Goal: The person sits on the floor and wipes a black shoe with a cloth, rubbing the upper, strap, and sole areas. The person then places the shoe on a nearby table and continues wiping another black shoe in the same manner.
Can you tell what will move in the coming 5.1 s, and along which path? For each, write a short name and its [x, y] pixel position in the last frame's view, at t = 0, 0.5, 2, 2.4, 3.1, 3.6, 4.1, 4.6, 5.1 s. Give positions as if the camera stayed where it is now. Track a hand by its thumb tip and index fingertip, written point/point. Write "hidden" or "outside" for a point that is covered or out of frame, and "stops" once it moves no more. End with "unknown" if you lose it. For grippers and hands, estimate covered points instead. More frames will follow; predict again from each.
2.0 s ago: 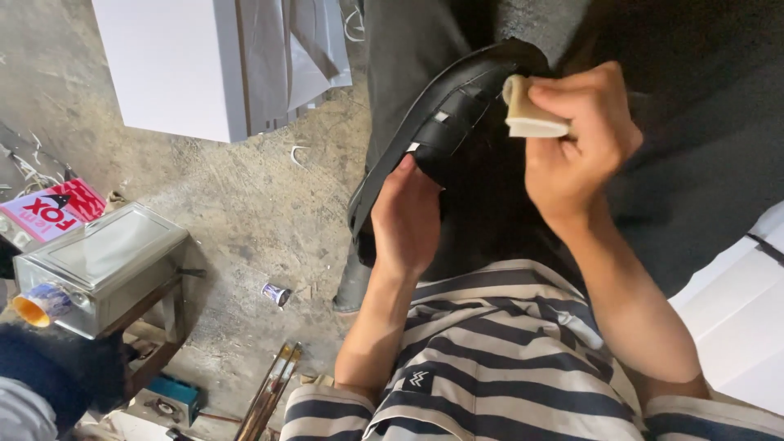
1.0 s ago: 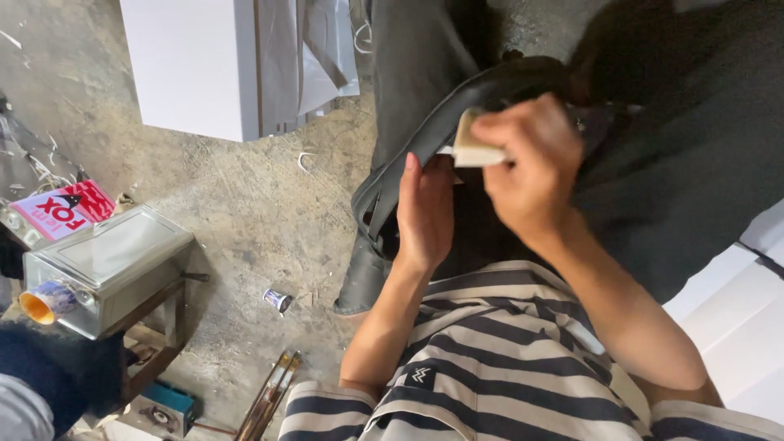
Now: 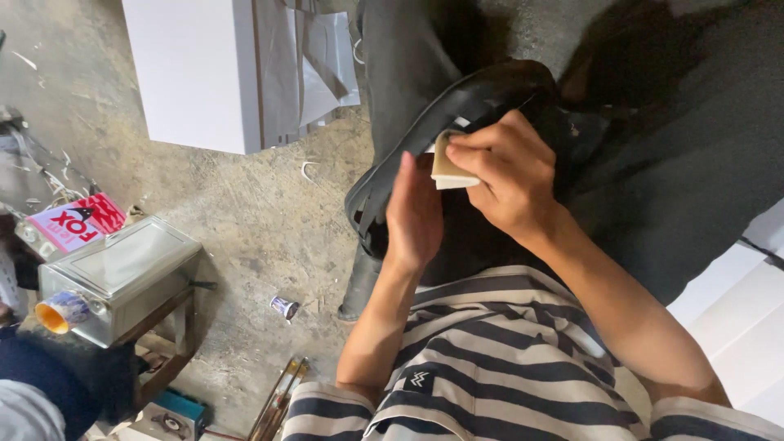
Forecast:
black strappy shoe: [431, 129] [455, 125] [438, 176] [447, 159] [453, 173] [458, 171] [460, 151] [443, 183] [512, 217]
folded beige wiping cloth: [451, 165] [497, 164] [495, 129] [432, 198] [526, 147] [571, 115] [428, 210] [485, 137] outside
left hand: [398, 147]/[454, 136] [374, 135]/[455, 121] [487, 192]/[480, 173] [502, 200]/[505, 177] [497, 191]/[494, 160] [497, 190]/[499, 167] [494, 200]/[494, 176] [499, 184]/[481, 143] [485, 245]/[492, 198]
right hand: [460, 149]/[446, 157] [492, 146]/[489, 160] [504, 116]/[504, 124] [456, 170]/[441, 174] [522, 127]/[542, 138] [555, 123]/[553, 114] [454, 189]/[422, 185] [510, 144]/[480, 127] outside

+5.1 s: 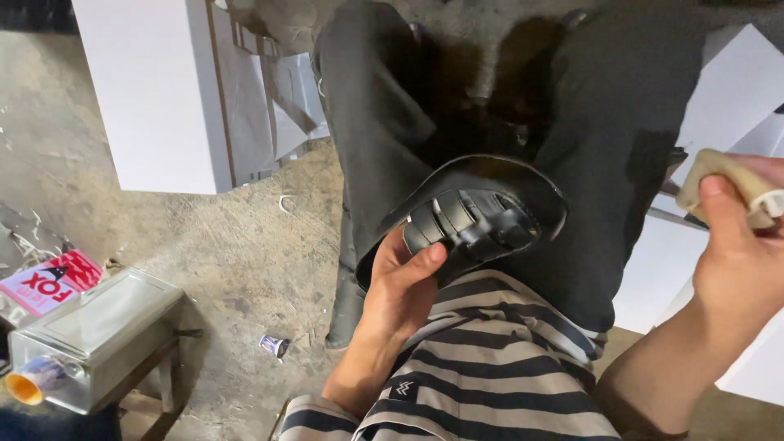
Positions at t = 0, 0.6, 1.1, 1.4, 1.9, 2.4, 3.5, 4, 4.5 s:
black strappy shoe: [466, 220] [506, 211] [503, 217] [525, 206] [438, 213] [434, 262] [425, 241] [437, 195] [427, 219]
folded beige wiping cloth: [731, 184] [569, 245] [706, 177] [586, 270] [646, 193] [438, 230] [488, 239] [448, 235] [422, 298]
left hand: [443, 248]/[448, 206] [463, 215]/[496, 203] [459, 215]/[489, 200] [479, 224]/[513, 214] [494, 283]/[474, 272] [454, 303]/[416, 300] [435, 251]/[413, 219] [433, 278]/[412, 197] [396, 278]/[389, 200]
right hand: [709, 174]/[722, 162] [542, 244]/[559, 223] [679, 167]/[698, 159] [574, 238]/[599, 232] [624, 184]/[642, 173] [438, 226]/[430, 220] [466, 227]/[471, 218] [445, 222]/[426, 219] [439, 284]/[414, 277]

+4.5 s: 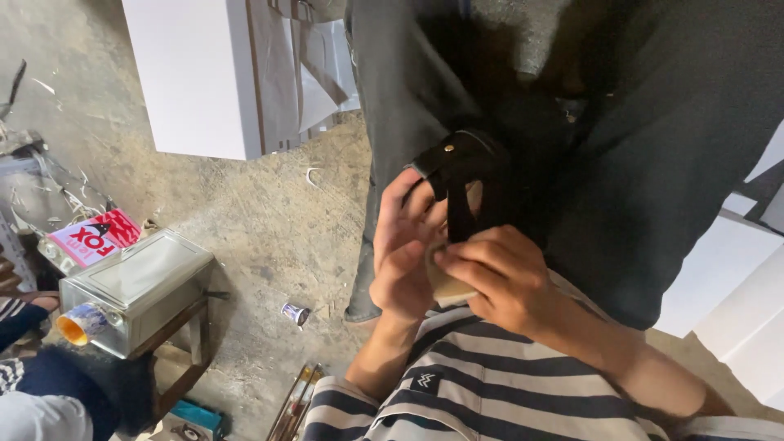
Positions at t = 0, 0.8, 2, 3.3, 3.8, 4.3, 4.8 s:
black strappy shoe: [461, 196] [460, 224] [449, 225] [455, 223] [446, 240] [459, 205] [443, 234]
folded beige wiping cloth: [448, 279] [514, 282] [510, 271] [551, 242] [526, 345] [534, 306] [469, 222]
left hand: [423, 256]/[421, 174] [448, 251]/[458, 197] [449, 216]/[509, 200] [473, 246]/[454, 211] [482, 300]/[481, 281] [503, 361]/[498, 332] [439, 358]/[432, 344]
right hand: [468, 266]/[441, 257] [531, 301]/[515, 255] [521, 249]/[493, 249] [537, 232]/[538, 221] [521, 356]/[523, 315] [523, 299]/[510, 274] [464, 225]/[451, 215]

